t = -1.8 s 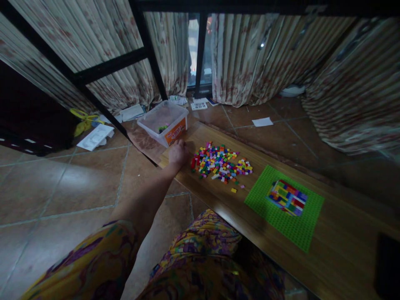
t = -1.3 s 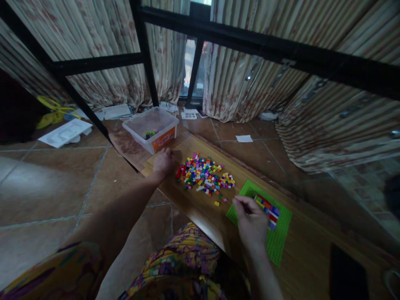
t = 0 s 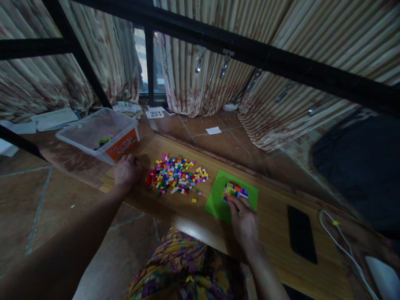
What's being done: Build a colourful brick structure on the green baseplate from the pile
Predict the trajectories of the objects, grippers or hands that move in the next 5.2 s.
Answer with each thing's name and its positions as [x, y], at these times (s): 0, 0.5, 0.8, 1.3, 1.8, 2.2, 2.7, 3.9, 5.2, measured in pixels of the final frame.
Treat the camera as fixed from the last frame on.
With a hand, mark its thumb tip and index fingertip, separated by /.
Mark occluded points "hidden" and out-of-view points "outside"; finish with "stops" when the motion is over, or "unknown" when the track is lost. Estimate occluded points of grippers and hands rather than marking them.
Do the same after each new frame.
right hand: [232, 202]/[226, 198] [228, 198]/[224, 199] [228, 197]/[225, 200] [228, 198]/[224, 202] [236, 213]/[232, 209] [229, 197]/[238, 185] [222, 203]/[231, 185] [224, 179]/[227, 173] [193, 175]/[190, 174]

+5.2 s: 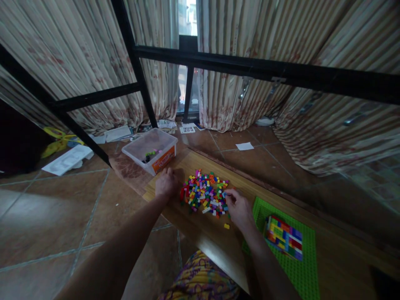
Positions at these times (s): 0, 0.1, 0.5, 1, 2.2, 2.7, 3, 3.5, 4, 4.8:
small red brick: hidden hidden hidden hidden hidden hidden [210, 205] [285, 260] [287, 258] [298, 247]
right hand: [227, 196]/[223, 193] [228, 196]/[224, 193] [203, 173]/[200, 171] [195, 176]/[196, 176] [181, 194]/[176, 193] [183, 194]/[180, 190] [212, 210]/[209, 202] [290, 267]/[272, 256] [296, 267]/[286, 253] [304, 255]/[297, 249]

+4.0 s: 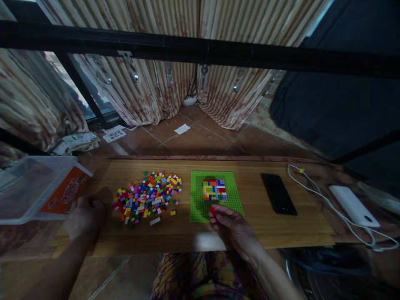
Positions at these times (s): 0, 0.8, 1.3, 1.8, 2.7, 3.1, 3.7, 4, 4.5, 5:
small red brick: [213, 211] [220, 196] [219, 197] [218, 198] stops
long white brick: [155, 221] [155, 221] [155, 221] [155, 221] [155, 221] [155, 221] [155, 221] [155, 221] [155, 224] [172, 222]
right hand: [217, 215]/[213, 208] [224, 200]/[220, 198] [222, 199]/[218, 200] [223, 199]/[218, 200] [210, 229]/[205, 226] [169, 243]/[164, 246] [175, 230]/[172, 229] [167, 222]/[163, 222] [155, 224]/[153, 229] [174, 224]/[168, 225]

